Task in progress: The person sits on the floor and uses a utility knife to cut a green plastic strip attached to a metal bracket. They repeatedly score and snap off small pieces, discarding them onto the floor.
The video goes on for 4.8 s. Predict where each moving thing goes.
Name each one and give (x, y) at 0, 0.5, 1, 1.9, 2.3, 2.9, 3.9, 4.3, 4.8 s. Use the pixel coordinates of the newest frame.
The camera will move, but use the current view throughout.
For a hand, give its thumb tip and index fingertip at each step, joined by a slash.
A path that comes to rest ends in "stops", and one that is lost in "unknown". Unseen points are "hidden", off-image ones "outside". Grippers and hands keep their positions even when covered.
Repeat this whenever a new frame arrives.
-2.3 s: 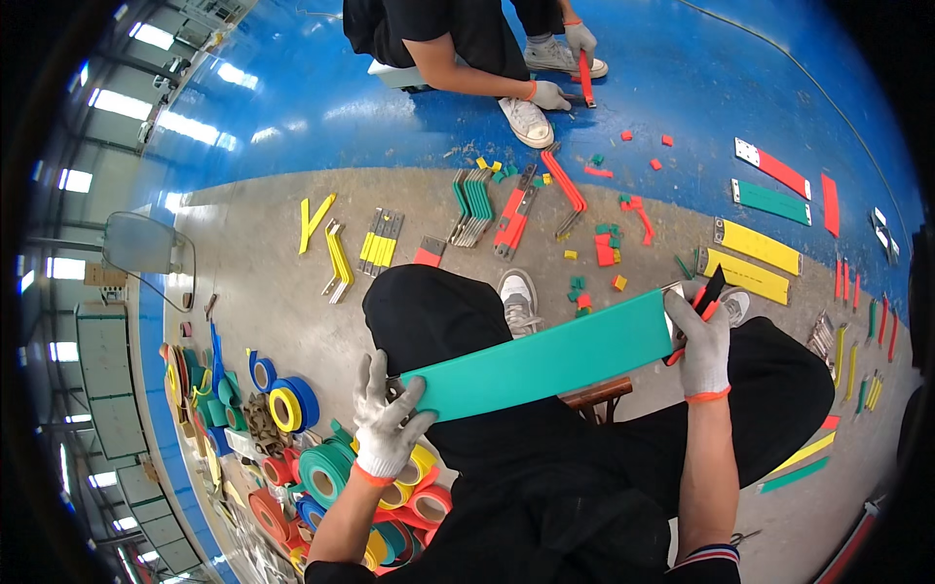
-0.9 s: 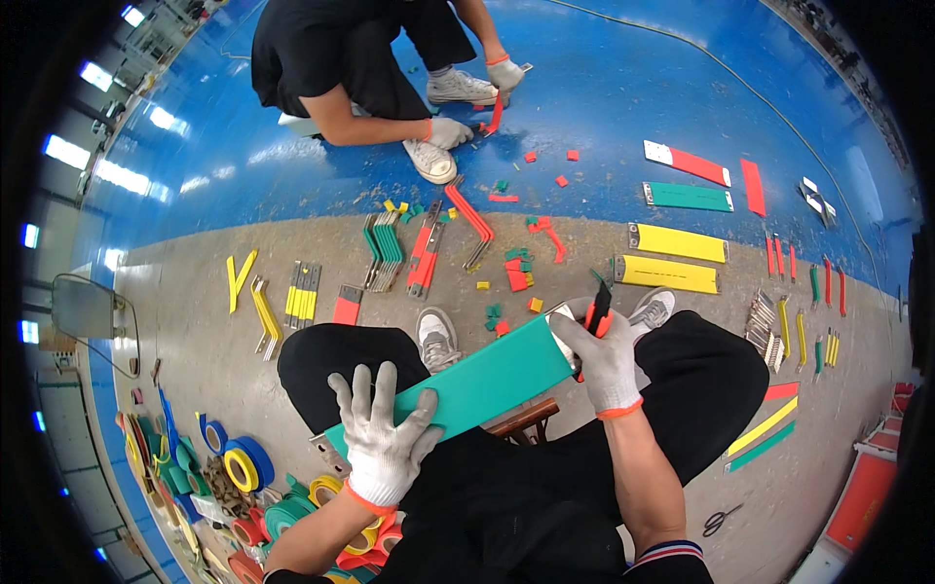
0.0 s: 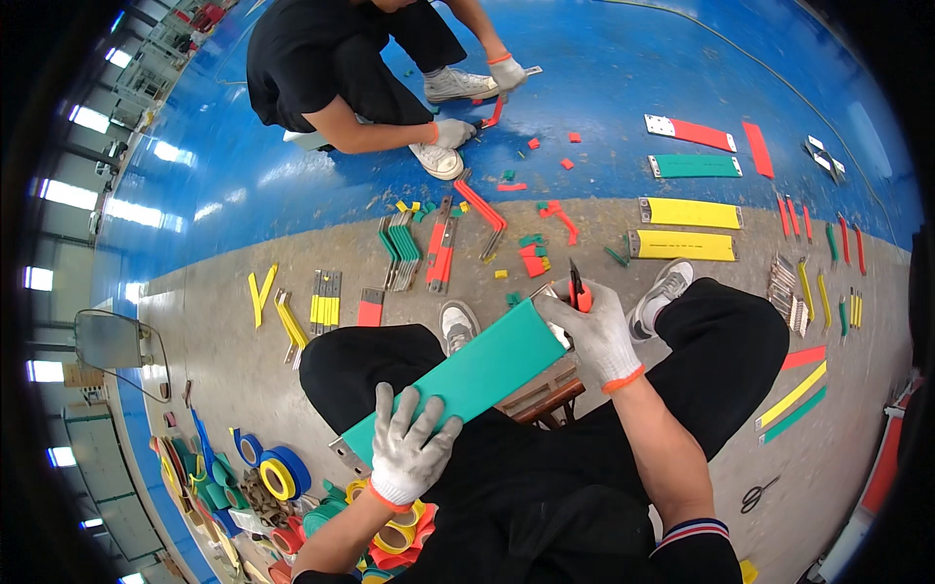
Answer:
orange utility knife: (583, 301) (587, 293) (596, 289) (540, 375) (527, 385) (517, 372) (509, 393) (515, 396) (483, 384)
left hand: (444, 434)/(456, 422) (445, 431)/(458, 411) (441, 424)/(466, 404) (442, 416)/(449, 396) (446, 416)/(451, 396) (448, 416)/(453, 404) (446, 415)/(453, 394) stops
right hand: (540, 299)/(543, 305) (542, 292)/(547, 298) (556, 290)/(560, 294) (524, 386)/(538, 371) (509, 392)/(532, 392) (510, 382)/(514, 369) (499, 409)/(504, 394) (510, 409)/(509, 395) (469, 395)/(502, 399)

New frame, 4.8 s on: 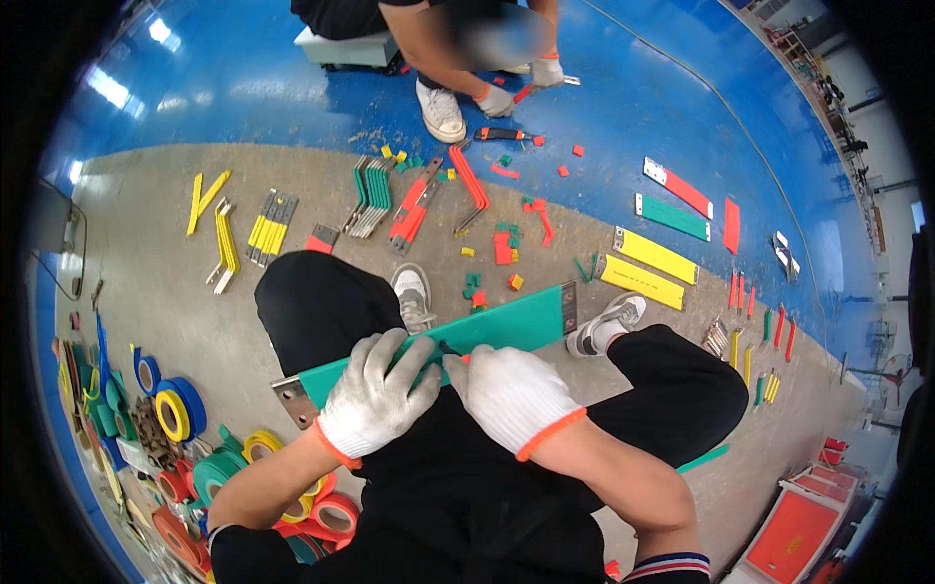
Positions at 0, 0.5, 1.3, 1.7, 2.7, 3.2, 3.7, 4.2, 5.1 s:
green-sleeved flat metal bar: (434, 347) (438, 358) (449, 367) (444, 362) (447, 378) (448, 384) (466, 368) (475, 354) (473, 342)
orange utility knife: (470, 362) (471, 372) (498, 405) (485, 399) (523, 414) (608, 400) (613, 330) (602, 312) (610, 309)
left hand: (416, 384)/(434, 368) (415, 394)/(433, 380) (422, 392)/(433, 377) (419, 393)/(426, 382) (414, 414)/(417, 409) (414, 410)/(422, 408) (403, 406)/(441, 377) (452, 407)/(516, 371) (517, 366)/(571, 335)
right hand: (455, 371)/(485, 382) (458, 378)/(463, 375) (483, 417)/(487, 402) (460, 404)/(495, 405) (500, 418)/(536, 429) (582, 407)/(600, 402) (586, 329)/(592, 342) (583, 304)/(582, 323) (594, 296)/(584, 306)

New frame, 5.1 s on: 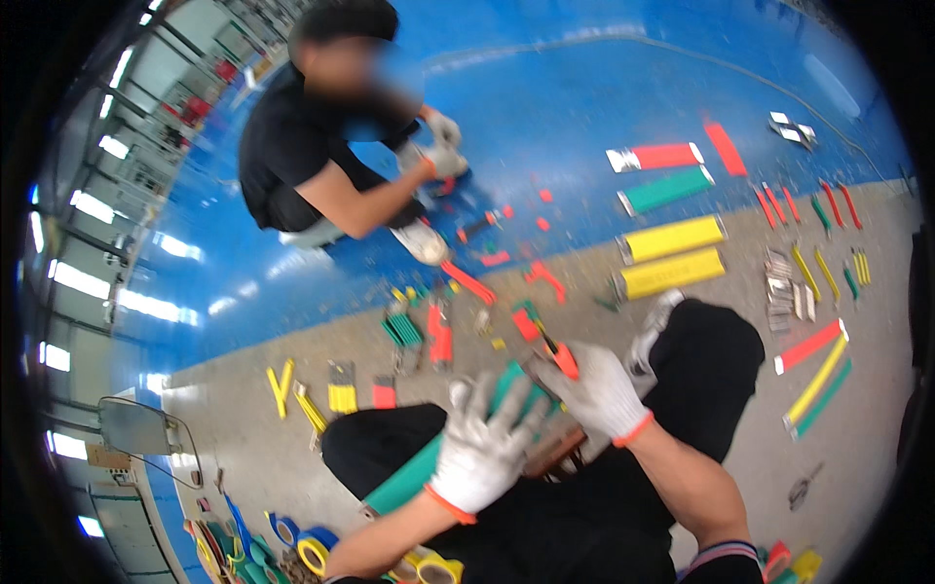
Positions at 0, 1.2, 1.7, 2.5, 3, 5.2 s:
green-sleeved flat metal bar: (453, 442) (450, 440) (450, 454) (472, 433) (487, 453) (490, 452)
orange utility knife: (565, 362) (539, 356) (542, 357) (545, 330) (533, 355) (520, 385)
left hand: (515, 441)/(542, 401) (505, 432)/(472, 368) (471, 411)/(488, 405) (482, 362)/(519, 377) (492, 401)/(526, 411) (484, 403)/(495, 424)
right hand: (533, 366)/(547, 370) (506, 363)/(528, 365) (509, 361)/(537, 370) (509, 338)/(543, 344) (507, 365)/(533, 362) (501, 392)/(534, 391)

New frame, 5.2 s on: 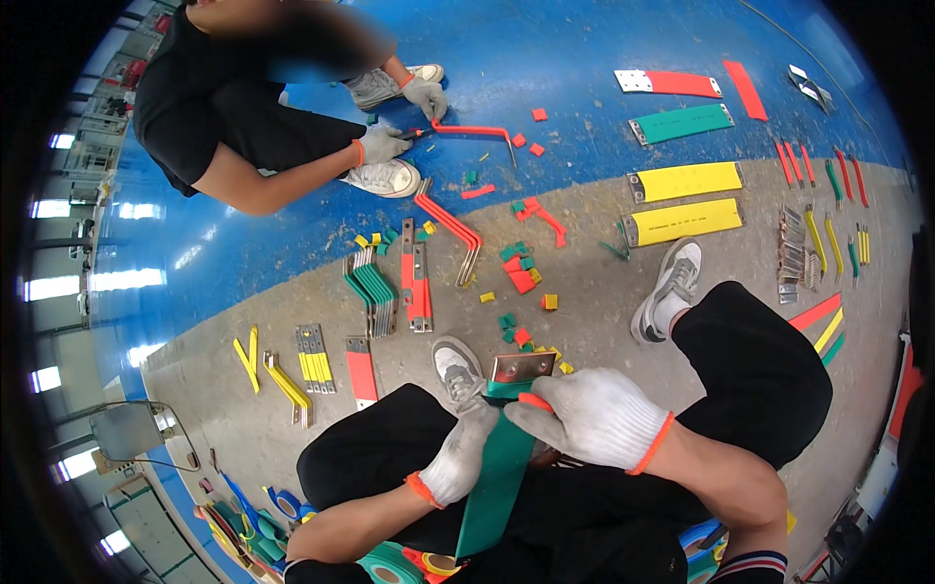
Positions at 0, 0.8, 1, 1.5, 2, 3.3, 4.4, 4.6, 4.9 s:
orange utility knife: (539, 404) (549, 401) (544, 402) (558, 403) (566, 405) (555, 416) (559, 402) (556, 412) (546, 415)
left hand: (487, 409)/(501, 430) (505, 409)/(526, 420) (507, 428)/(531, 419) (535, 441)/(520, 401) (545, 439)/(501, 396) (514, 455)/(517, 418) (493, 432)/(523, 422) (496, 432)/(515, 430) (505, 446)/(510, 434)
right hand: (517, 421)/(555, 407) (532, 425)/(551, 404) (532, 423)/(545, 402) (553, 429)/(562, 407) (567, 432)/(594, 411) (542, 438)/(572, 414) (541, 422)/(578, 407) (538, 433)/(566, 403) (525, 437)/(560, 413)

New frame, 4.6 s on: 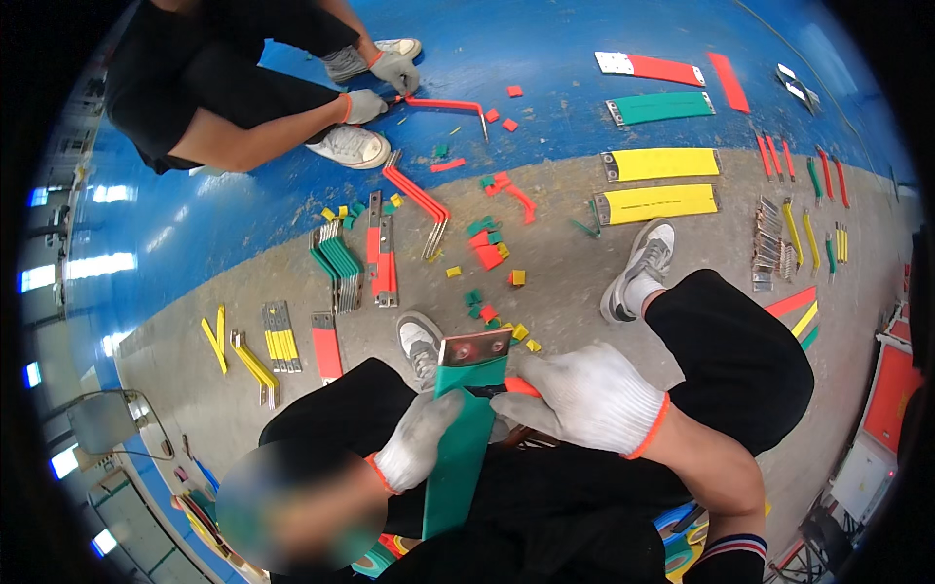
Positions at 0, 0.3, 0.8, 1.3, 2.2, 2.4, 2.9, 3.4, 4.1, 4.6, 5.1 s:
orange utility knife: (523, 387) (512, 390) (510, 390) (506, 391) (521, 386) (525, 383) (534, 377) (582, 323) (533, 338) (535, 374) (530, 382)
left hand: (460, 408)/(481, 407) (470, 423)/(475, 411) (471, 408)/(477, 409) (467, 414)/(469, 412) (458, 400)/(482, 410) (453, 396)/(486, 405) (438, 392)/(479, 397) (434, 390)/(480, 393) (523, 420)/(449, 350) (488, 419)/(415, 356) (491, 424)/(413, 356)
right hand: (504, 409)/(534, 379) (490, 413)/(527, 389) (488, 414)/(527, 388) (483, 413)/(527, 391) (496, 405)/(544, 388) (502, 401)/(548, 389) (526, 386)/(563, 378) (557, 338)/(575, 328) (503, 349)/(528, 353) (515, 394)/(540, 370) (508, 402)/(539, 380)

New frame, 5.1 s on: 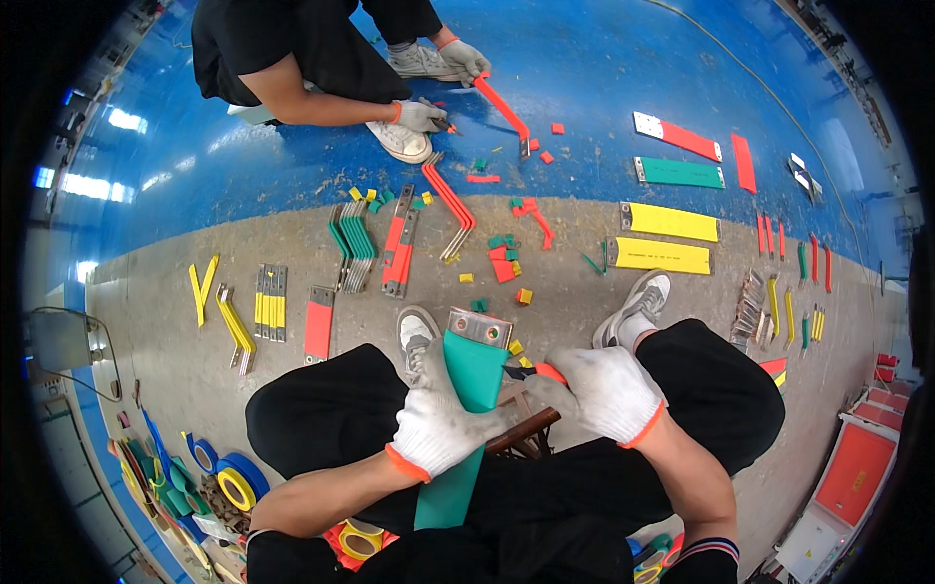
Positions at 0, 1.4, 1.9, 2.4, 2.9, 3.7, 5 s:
green-sleeved flat metal bar: (465, 418) (466, 426) (463, 432) (462, 440) (460, 445) (452, 445) (473, 449)
orange utility knife: (552, 374) (554, 387) (539, 391) (532, 398) (530, 397) (534, 393) (537, 358)
left hand: (502, 414)/(437, 337) (503, 427)/(451, 342) (486, 434)/(464, 351) (469, 449)/(503, 401) (477, 430)/(505, 410) (469, 406)/(489, 396) (508, 439)/(452, 363)
right hand: (531, 389)/(559, 374) (542, 397)/(535, 388) (524, 407)/(530, 397) (514, 415)/(532, 392) (511, 412)/(539, 397) (517, 404)/(542, 402) (522, 374)/(524, 373)

